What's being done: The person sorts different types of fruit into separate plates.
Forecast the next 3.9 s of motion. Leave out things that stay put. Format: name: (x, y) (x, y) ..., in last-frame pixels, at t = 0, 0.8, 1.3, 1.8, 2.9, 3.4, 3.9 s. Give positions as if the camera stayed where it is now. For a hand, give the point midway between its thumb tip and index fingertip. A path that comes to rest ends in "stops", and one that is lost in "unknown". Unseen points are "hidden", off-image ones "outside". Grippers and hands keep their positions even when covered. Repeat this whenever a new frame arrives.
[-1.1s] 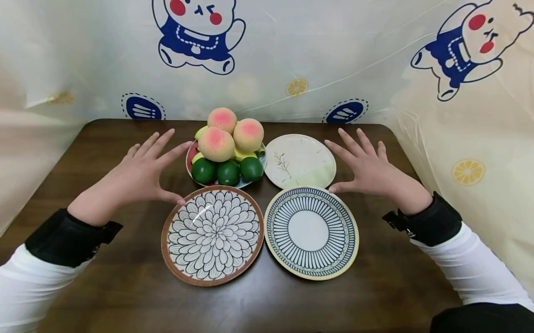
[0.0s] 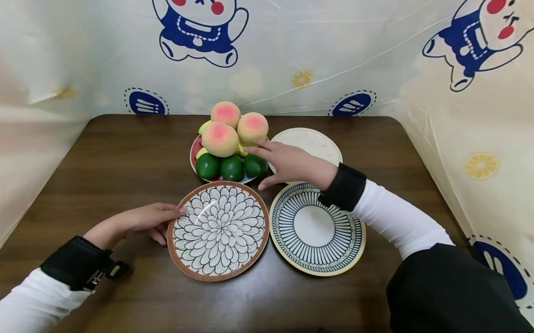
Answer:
green lime: (255, 165) (255, 166) (255, 166) (257, 168) (233, 240) (236, 240) (238, 238)
right hand: (249, 169) (245, 170) (246, 169) (247, 170) (222, 250) (225, 249) (218, 243)

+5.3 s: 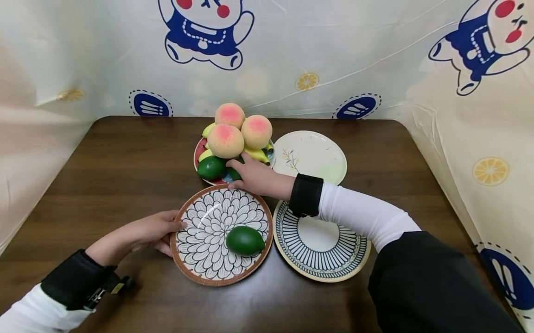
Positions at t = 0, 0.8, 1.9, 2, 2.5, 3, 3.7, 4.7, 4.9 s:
green lime: (237, 170) (245, 174) (208, 241) (206, 254) (209, 256) (213, 257) (217, 257) stops
right hand: (224, 176) (233, 179) (193, 259) (192, 271) (198, 273) (199, 273) (198, 269) (190, 174) (192, 174)

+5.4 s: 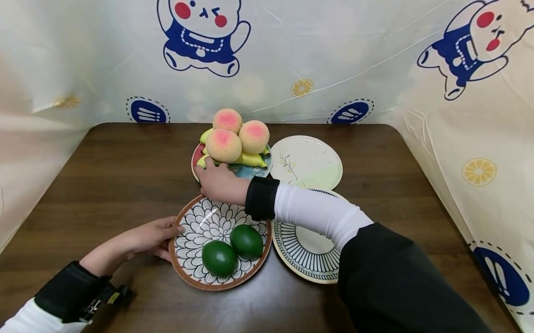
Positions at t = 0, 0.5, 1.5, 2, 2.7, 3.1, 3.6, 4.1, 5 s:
green lime: (210, 176) (209, 179) (205, 190) (200, 219) (214, 221) (216, 225) stops
left hand: (184, 230) (184, 230) (183, 229) (186, 230) (186, 230) (185, 229) (185, 227) (185, 228) (149, 206)
right hand: (195, 180) (192, 180) (189, 197) (185, 230) (201, 236) (201, 238) (214, 224) (353, 198) (352, 220)

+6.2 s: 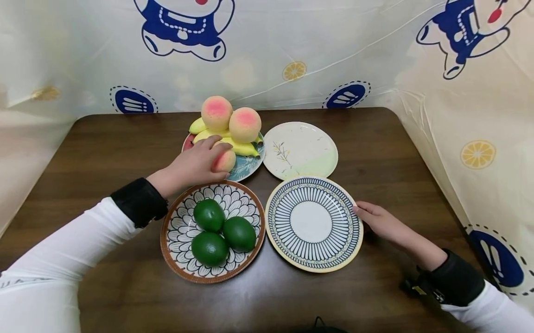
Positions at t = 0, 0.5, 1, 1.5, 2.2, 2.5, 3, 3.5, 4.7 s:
peach: (219, 158) (219, 159) (216, 152) (288, 207) (302, 237) stops
left hand: (225, 161) (225, 162) (222, 154) (294, 214) (308, 247) (307, 248) (317, 220) (255, 132) (255, 137)

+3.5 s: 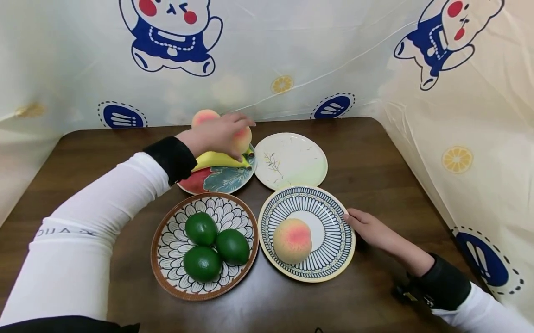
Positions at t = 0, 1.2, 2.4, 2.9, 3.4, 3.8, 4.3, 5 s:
peach: (238, 138) (239, 139) (300, 201) (293, 203) (292, 204) (288, 205) stops
left hand: (246, 143) (246, 147) (302, 217) (294, 217) (297, 217) (266, 152) (220, 116) (217, 122)

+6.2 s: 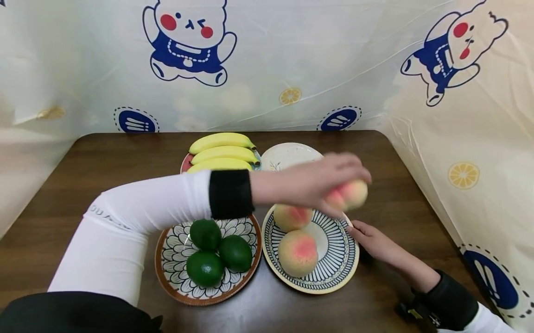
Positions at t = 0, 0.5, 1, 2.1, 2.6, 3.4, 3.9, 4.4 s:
peach: (347, 190) (344, 241) (336, 235) (331, 235) stops
left hand: (355, 202) (353, 260) (346, 249) (348, 246) (344, 242) (225, 159) (218, 164) (223, 169)

